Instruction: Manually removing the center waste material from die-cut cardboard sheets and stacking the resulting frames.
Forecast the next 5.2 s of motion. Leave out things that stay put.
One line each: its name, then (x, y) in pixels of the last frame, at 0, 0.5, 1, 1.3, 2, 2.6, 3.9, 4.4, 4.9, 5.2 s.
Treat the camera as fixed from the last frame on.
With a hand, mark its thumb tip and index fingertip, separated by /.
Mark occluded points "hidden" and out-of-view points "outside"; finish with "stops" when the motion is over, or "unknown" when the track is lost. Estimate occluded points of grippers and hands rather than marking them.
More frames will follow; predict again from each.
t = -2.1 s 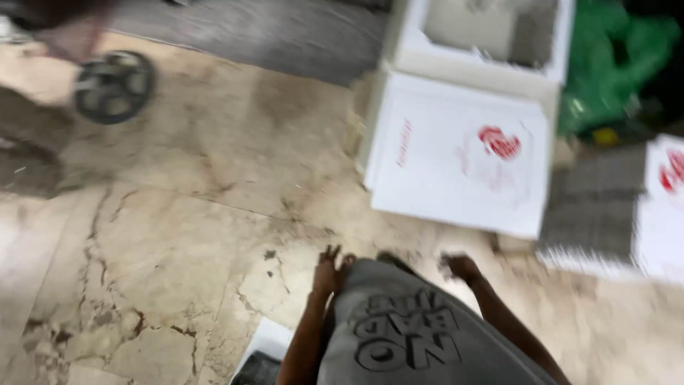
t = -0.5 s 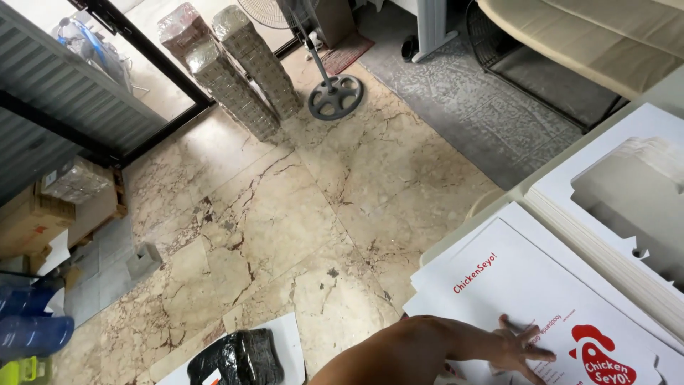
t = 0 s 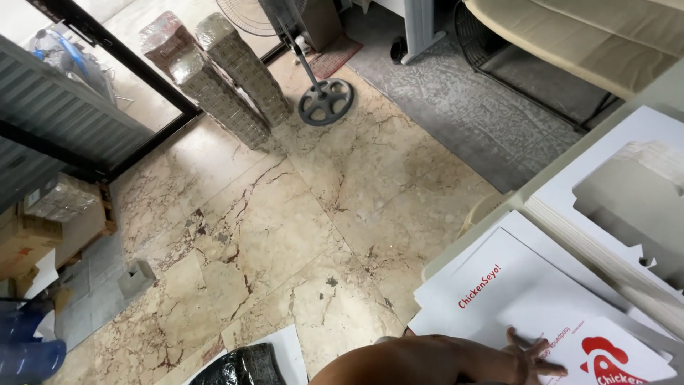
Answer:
white printed die-cut cardboard box blank: (540, 334) (538, 363) (539, 358) (540, 353) (540, 352) (546, 354) (523, 354) (525, 354) (532, 358) (526, 370)
left hand: outside outside (501, 374)/outside (493, 362)/outside (494, 366)/outside (484, 371)/outside (460, 322)/(489, 361) (444, 312)/(489, 333) (480, 314)/(508, 318) (531, 316)/(558, 298)

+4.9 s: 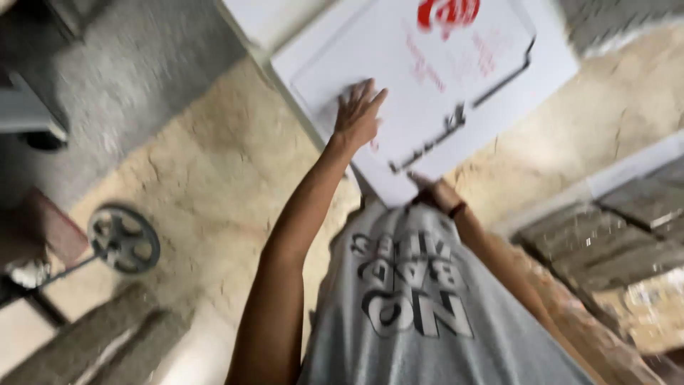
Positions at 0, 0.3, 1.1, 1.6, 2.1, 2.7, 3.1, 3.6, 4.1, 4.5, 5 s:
white printed die-cut cardboard box blank: (427, 70) (438, 77) outside (395, 100) (402, 91) (410, 66) (402, 64) (410, 64) (410, 64) (416, 59) (414, 59)
left hand: (380, 112)/(385, 83) (385, 58)/(366, 22) (311, 104)/(308, 93) (424, 185)/(424, 179) (334, 194)/(326, 186) (413, 123)/(388, 113) (511, 45)/outside (502, 48)/outside (516, 80)/(506, 28) (525, 76)/(510, 16) (512, 82)/(506, 22)
right hand: (406, 170)/(403, 165) (426, 178)/(428, 182) (534, 67)/(560, 43) (484, 103)/(493, 99) (511, 68)/(500, 72) outside (490, 6)/(530, 6) (524, 28)/(541, 36) (531, 75)/(559, 90) (544, 59)/(536, 88) (534, 70)/(528, 95)

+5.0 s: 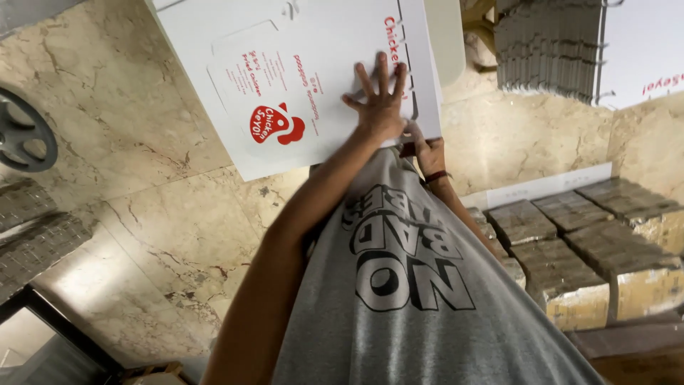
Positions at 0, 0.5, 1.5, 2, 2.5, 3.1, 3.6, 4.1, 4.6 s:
left hand: (397, 123)/(402, 66) (371, 113)/(398, 74) (328, 132)/(373, 106) (324, 127)/(363, 106) (323, 138)/(337, 88) (319, 130)/(344, 87) (257, 137)/(215, 116) (247, 139)/(218, 141) (223, 144)/(189, 134)
right hand: (408, 124)/(401, 143) (389, 139)/(394, 155) (361, 136)/(354, 164) (359, 135)/(347, 157) (335, 140)/(337, 161) (335, 153)/(325, 169) (369, 150)/(369, 154) (407, 60)/(428, 46) (406, 45)/(428, 12)

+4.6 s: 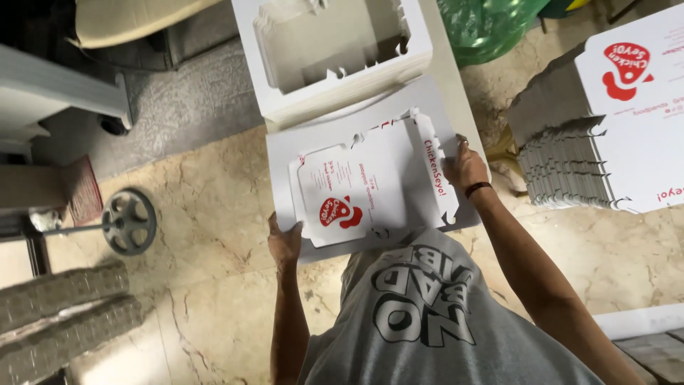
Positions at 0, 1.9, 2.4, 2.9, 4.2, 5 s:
white printed die-cut cardboard box blank: (369, 182) hidden (356, 159) (355, 173) outside (638, 109)
white cardboard cut-out frame: (369, 180) (304, 38) (319, 35) stops
white printed die-cut cardboard sheet: hidden (384, 114) (384, 114) (384, 114) (384, 114) (374, 170)
left hand: (301, 221)/(278, 213) (298, 109)/(290, 73) (316, 197)/(292, 189) (303, 201)/(290, 189) (400, 191)/(397, 173) (306, 231)/(293, 228)

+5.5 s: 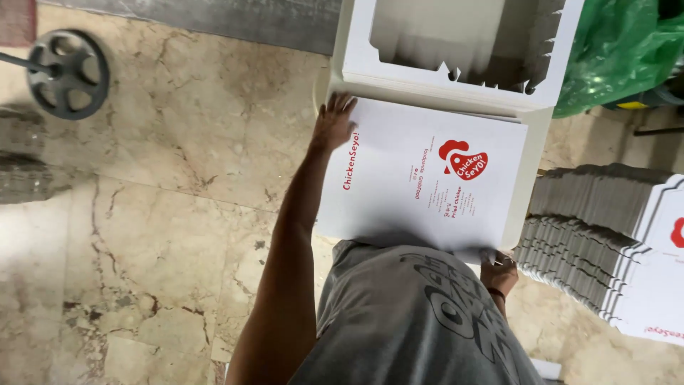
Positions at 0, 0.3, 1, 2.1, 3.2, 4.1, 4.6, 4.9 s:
white printed die-cut cardboard sheet: (422, 176) (421, 182) (421, 183) (415, 192) (398, 190) (426, 177) (422, 175) (422, 170)
left hand: (356, 127)/(357, 102) (355, 117)/(360, 96) (355, 115)/(356, 99) (464, 141)/(479, 137) (479, 248)/(485, 207) (478, 208)/(487, 195) (460, 218)/(480, 175) (451, 206)/(471, 168)
right hand: (485, 255)/(496, 253) (484, 252)/(495, 253) (481, 249)/(494, 253) (478, 259)/(484, 271) (478, 270)/(475, 264) unknown

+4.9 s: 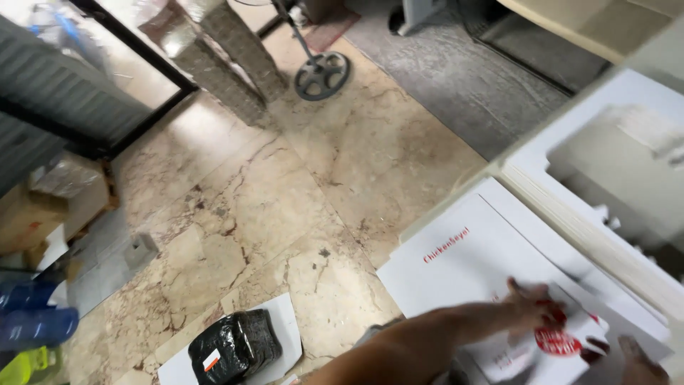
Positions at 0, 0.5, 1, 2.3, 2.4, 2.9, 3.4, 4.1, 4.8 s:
white printed die-cut cardboard sheet: (508, 305) (477, 299) (487, 302) (495, 308) (503, 318) (512, 331) (512, 327) (532, 341) (491, 338)
left hand: (514, 346)/(562, 329) (456, 327)/(488, 346) (452, 333)/(501, 357) (431, 279)/(449, 314) (436, 285)/(453, 326) (443, 297)/(462, 339) (432, 300)/(469, 324) (448, 288)/(493, 300) (466, 276)/(469, 255)
right hand: (619, 334)/(607, 341) outside outside (435, 329)/(435, 325) (449, 342)/(447, 347) (457, 356)/(441, 366) (417, 325)/(417, 322) (418, 326)/(428, 316) (421, 365)/(421, 376)

